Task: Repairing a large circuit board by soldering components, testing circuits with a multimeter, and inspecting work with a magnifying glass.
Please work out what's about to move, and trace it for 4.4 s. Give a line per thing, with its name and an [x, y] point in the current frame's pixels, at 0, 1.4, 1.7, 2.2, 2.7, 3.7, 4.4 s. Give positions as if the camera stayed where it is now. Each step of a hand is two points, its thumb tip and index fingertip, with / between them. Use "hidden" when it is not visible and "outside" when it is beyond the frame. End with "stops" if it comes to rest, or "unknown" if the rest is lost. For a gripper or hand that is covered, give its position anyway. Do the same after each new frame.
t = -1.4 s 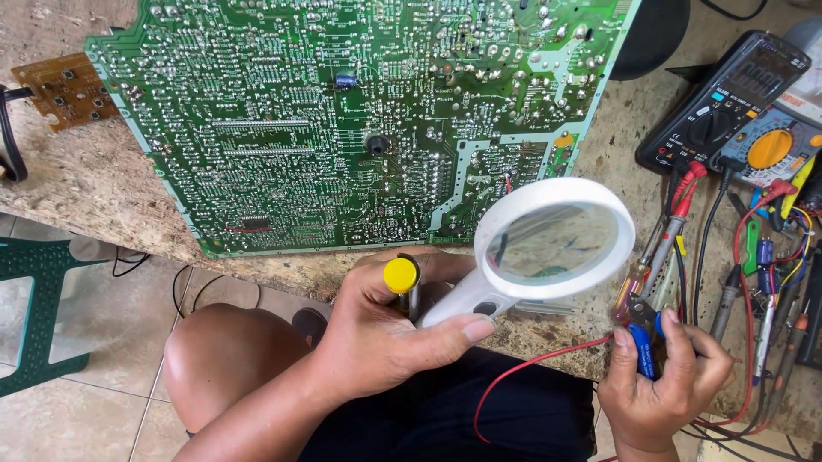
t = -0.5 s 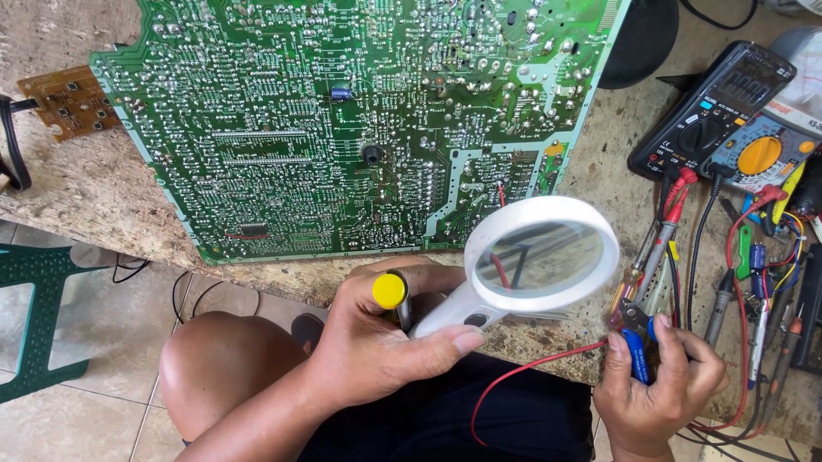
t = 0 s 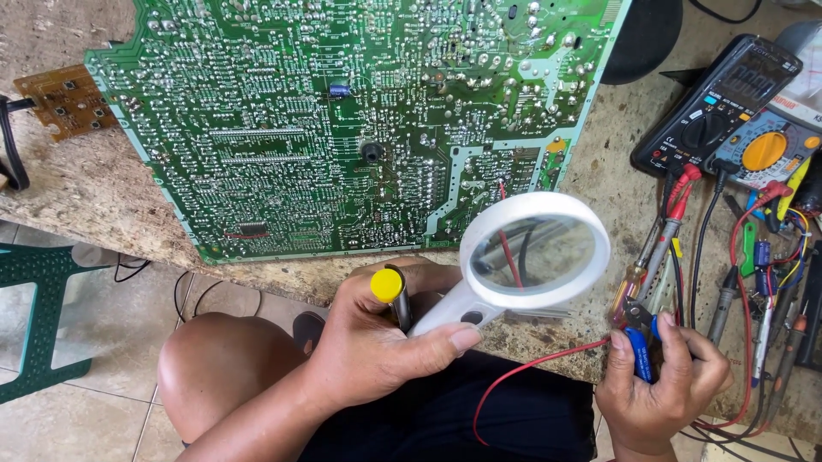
left hand: [469, 335]/[469, 288] [472, 336]/[473, 285] [473, 336]/[473, 286] [468, 334]/[469, 282] [468, 331]/[470, 276] stops

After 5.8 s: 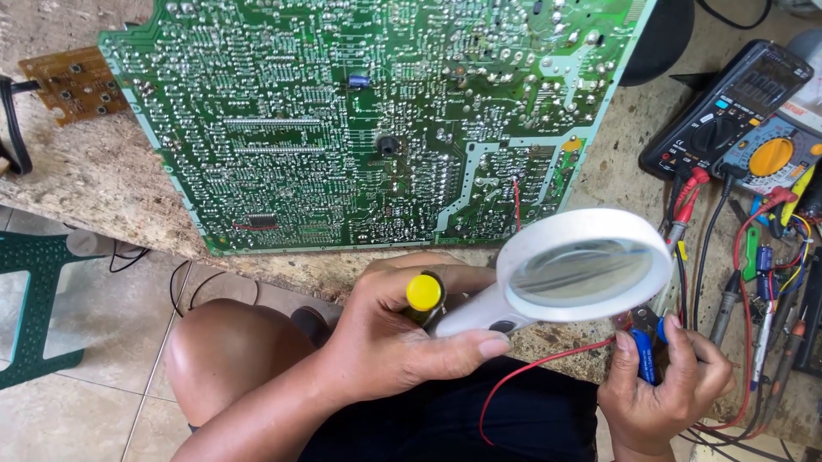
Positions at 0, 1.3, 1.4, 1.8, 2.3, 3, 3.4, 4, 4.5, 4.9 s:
black and yellow desoldering pump: [426, 302] [432, 302] [432, 302] [433, 303] [433, 301] [437, 301] [438, 301] [434, 306] [421, 295] [430, 279]
left hand: [500, 344]/[502, 288] [500, 350]/[501, 292] [501, 350]/[502, 291] [505, 351]/[502, 293] [503, 349]/[501, 291] [507, 350]/[504, 292] [508, 350]/[508, 290] [511, 347]/[511, 288] [502, 339]/[493, 278] [491, 333]/[493, 270]

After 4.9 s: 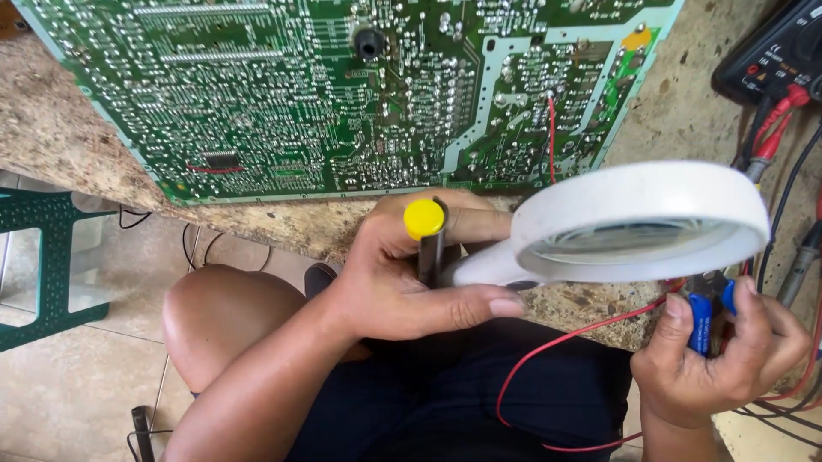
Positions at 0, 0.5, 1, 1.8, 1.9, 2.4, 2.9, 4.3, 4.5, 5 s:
white magnifying glass: [601, 234] [602, 177] [585, 182] [599, 195] [591, 199] [571, 202] [662, 323] [778, 252] stops
black and yellow desoldering pump: [430, 239] [425, 236] [428, 235] [428, 239] [429, 238] [423, 242] [570, 373] [419, 405] [361, 445] hidden
blue-handled wire cutters: [708, 305] [710, 294] [702, 287] [708, 295] [707, 296] [694, 299] [726, 297] [792, 276] stops
left hand: [508, 307]/[513, 227] [512, 292]/[513, 222] [514, 288]/[517, 222] [515, 293]/[516, 223] [514, 293]/[515, 228] [521, 291]/[518, 236] [669, 423]/[615, 373] [392, 370]/[396, 364] [326, 429]/[342, 381] unknown
right hand: [675, 302]/[742, 279] [675, 300]/[741, 281] [677, 295]/[737, 280] [676, 296]/[740, 277] [677, 297]/[738, 279] [671, 293]/[733, 277] [719, 310]/[787, 287] outside outside outside

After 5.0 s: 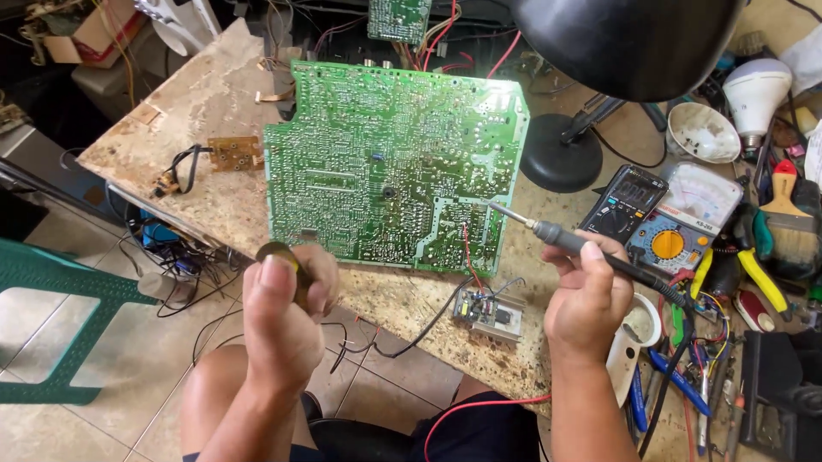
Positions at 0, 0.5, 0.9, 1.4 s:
black and yellow desoldering pump: [288, 272] [290, 204] [340, 200] [355, 205]
grey and black soldering iron: [578, 244] [558, 247] [544, 252] [541, 252]
left hand: [277, 266]/[312, 307] [337, 196]/[313, 180] [370, 193]/[354, 181] [385, 196]/[369, 186]
right hand: [589, 251]/[577, 240] [567, 258]/[560, 238] [553, 261]/[544, 243] [548, 260]/[542, 244]

